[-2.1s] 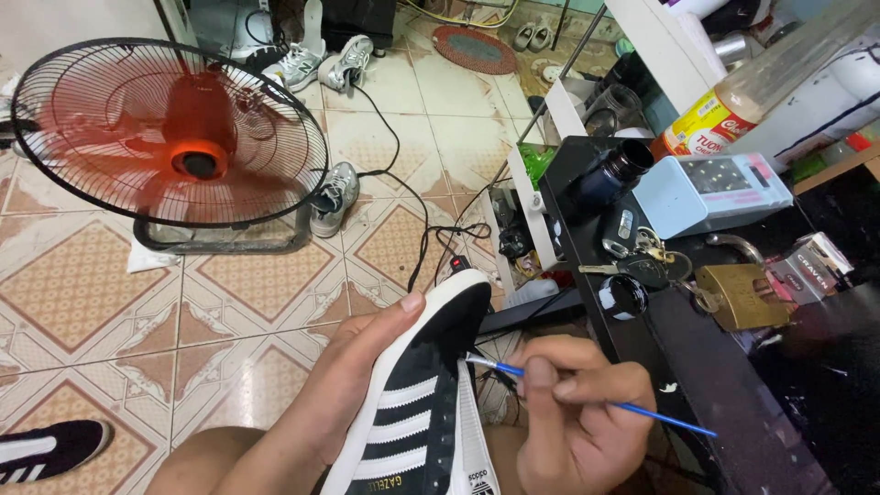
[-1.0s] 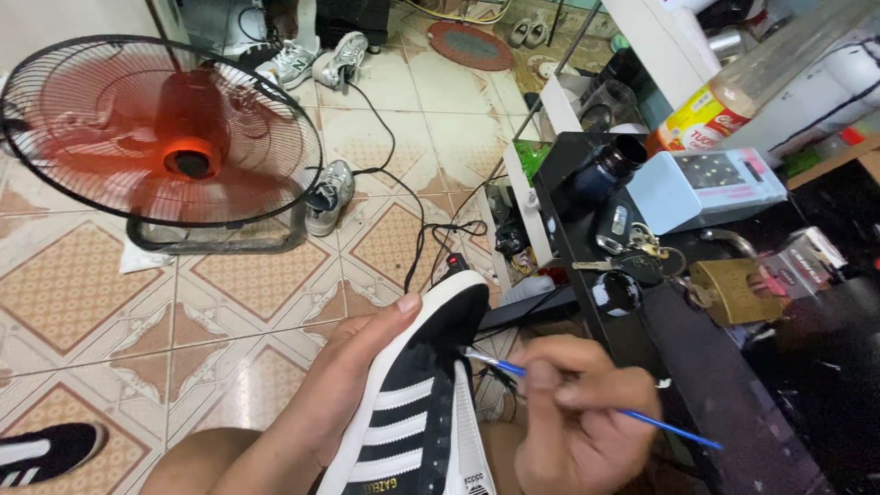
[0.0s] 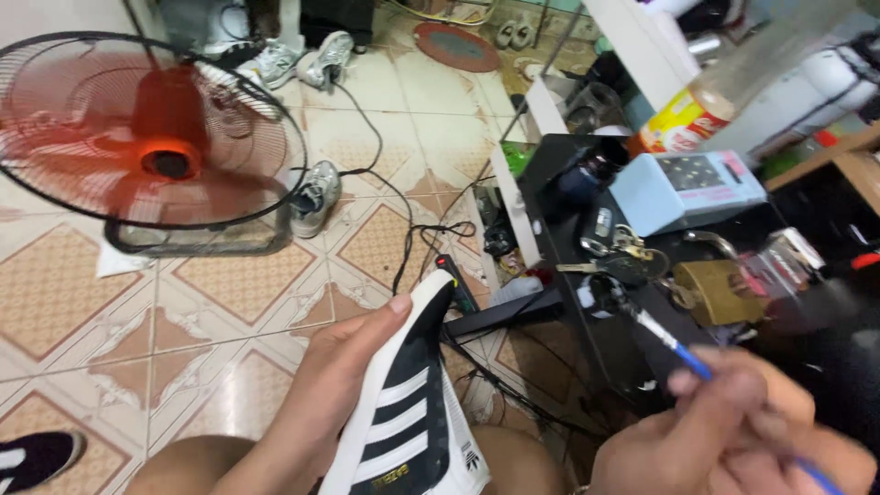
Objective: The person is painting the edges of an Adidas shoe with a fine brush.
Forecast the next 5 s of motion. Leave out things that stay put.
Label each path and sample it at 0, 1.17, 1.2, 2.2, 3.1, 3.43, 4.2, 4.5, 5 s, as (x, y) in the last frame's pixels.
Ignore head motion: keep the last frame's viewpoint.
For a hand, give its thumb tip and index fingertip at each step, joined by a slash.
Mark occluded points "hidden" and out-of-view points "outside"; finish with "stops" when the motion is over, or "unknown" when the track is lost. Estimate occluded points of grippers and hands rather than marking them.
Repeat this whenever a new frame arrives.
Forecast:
black Adidas sneaker with white stripes: (407, 406) (375, 415) (375, 415) (394, 406) (382, 411) stops
thin blue paintbrush: (729, 392) (525, 401) (523, 402) (770, 410) (590, 415) (534, 401) (528, 407) (532, 404) (522, 406)
left hand: (401, 305)/(417, 344) (392, 306)/(403, 290) (392, 307)/(403, 291) (401, 317)/(403, 302) (397, 312)/(405, 295) stops
right hand: (716, 374)/(744, 407) (477, 374)/(517, 387) (475, 374)/(516, 386) (761, 375)/(752, 403) (576, 382)/(616, 407) (493, 374)/(529, 395) (475, 376)/(516, 390) (476, 373)/(516, 389) (470, 375)/(508, 393)

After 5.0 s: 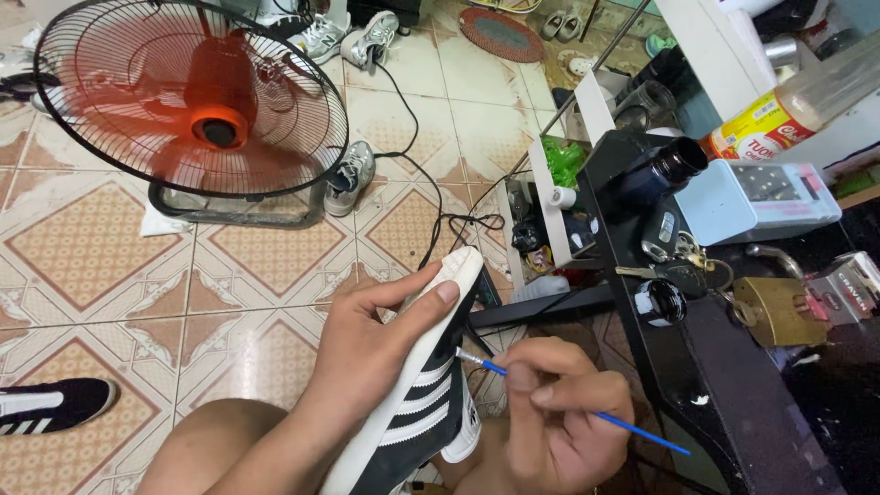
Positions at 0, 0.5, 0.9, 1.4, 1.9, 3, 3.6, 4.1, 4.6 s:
black Adidas sneaker with white stripes: (413, 388) (416, 381) (425, 374) (435, 368) (435, 366) (430, 376) (432, 381) stops
thin blue paintbrush: (569, 400) (579, 392) (578, 386) (837, 410) (816, 396) (587, 387) (594, 389) (581, 408) (781, 449)
left hand: (447, 293)/(447, 273) (444, 293)/(448, 274) (442, 289)/(447, 275) (422, 272)/(447, 314) (425, 262)/(462, 307) (428, 277)/(450, 328) (429, 280)/(452, 329) (436, 284)/(449, 334) (436, 288)/(454, 337)
right hand: (515, 364)/(556, 385) (529, 354)/(571, 378) (542, 352)/(576, 376) (781, 345)/(832, 383) (771, 330)/(814, 365) (542, 350)/(584, 373) (546, 353)/(584, 372) (524, 370)/(568, 387) (758, 403)/(778, 445)

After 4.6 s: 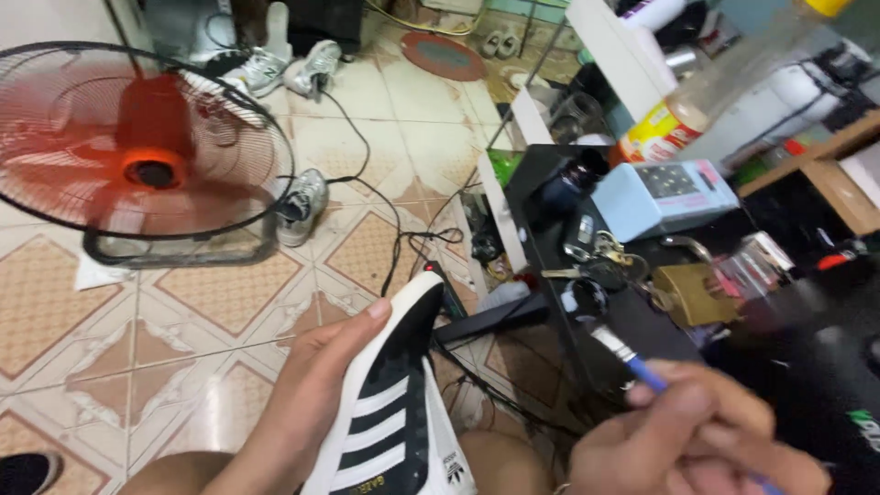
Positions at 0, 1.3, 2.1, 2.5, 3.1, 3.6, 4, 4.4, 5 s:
thin blue paintbrush: (694, 419) (530, 398) (517, 399) (531, 396) (587, 406) (706, 364) (698, 376) (544, 407) (538, 401)
left hand: (379, 311)/(403, 356) (374, 306)/(403, 348) (376, 308)/(403, 349) (374, 306)/(404, 347) (372, 306)/(406, 346) (375, 307)/(421, 357) (364, 301)/(409, 347) (373, 310)/(415, 351) (375, 313)/(415, 355)
right hand: (672, 380)/(693, 416) (487, 367)/(524, 385) (472, 371)/(505, 386) (491, 365)/(527, 382) (576, 365)/(595, 377) (660, 318)/(691, 345) (685, 361)/(683, 386) (502, 375)/(538, 389) (494, 371)/(529, 388)

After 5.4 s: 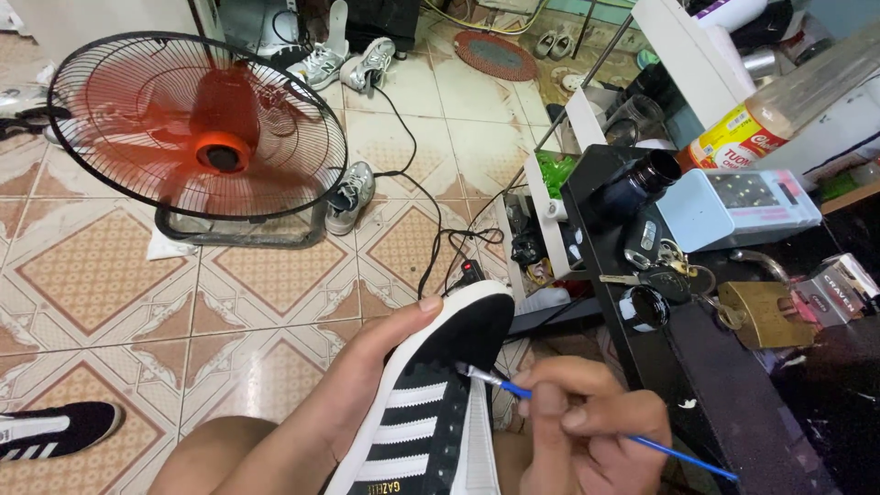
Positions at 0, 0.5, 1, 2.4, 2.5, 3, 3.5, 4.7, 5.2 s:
black Adidas sneaker with white stripes: (428, 403) (428, 405) (397, 345) (417, 284) (434, 285) (394, 284) (362, 262) (430, 309) (398, 297)
thin blue paintbrush: (594, 421) (601, 415) (604, 370) hidden hidden (490, 274) (718, 412) (846, 348) (680, 406)
left hand: (430, 302)/(463, 341) (428, 302)/(463, 344) (343, 241)/(405, 252) (367, 286)/(409, 269) (395, 292)/(450, 289) (361, 294)/(437, 275) (341, 276)/(404, 240) (403, 314)/(481, 306) (372, 296)/(455, 282)
right hand: (545, 379)/(585, 400) (551, 376)/(589, 396) (615, 381)/(635, 396) (525, 245)/(491, 218) (527, 243)/(487, 223) (519, 255)/(476, 231) (818, 461)/(750, 338) (822, 320)/(833, 321) (716, 423)/(746, 406)

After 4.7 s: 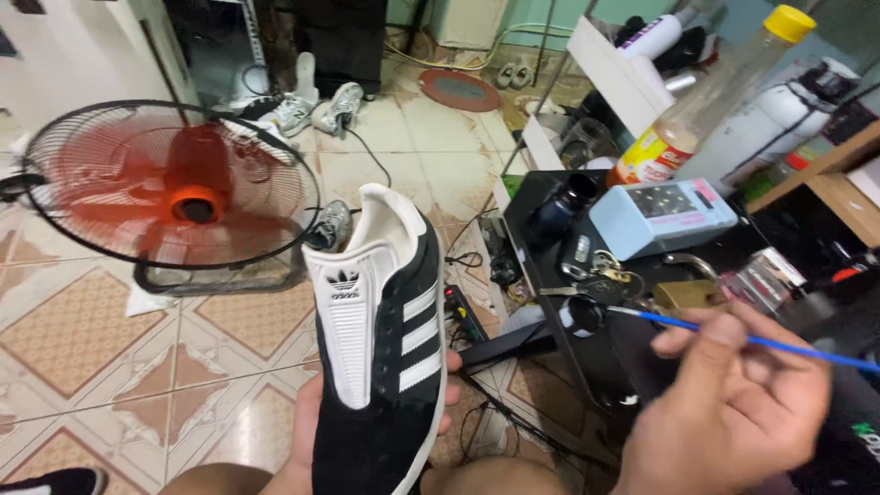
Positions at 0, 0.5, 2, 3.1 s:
black Adidas sneaker with white stripes: (378, 341) (346, 332) (336, 334) (347, 333)
thin blue paintbrush: (743, 338) (617, 411) (477, 442) (716, 403)
left hand: (352, 348)/(428, 333) (320, 334)/(400, 312) (305, 339)/(394, 314) (321, 341)/(403, 324)
right hand: (719, 314)/(731, 314) (647, 423)/(676, 404) (497, 460)/(524, 444) (749, 417)/(712, 418)

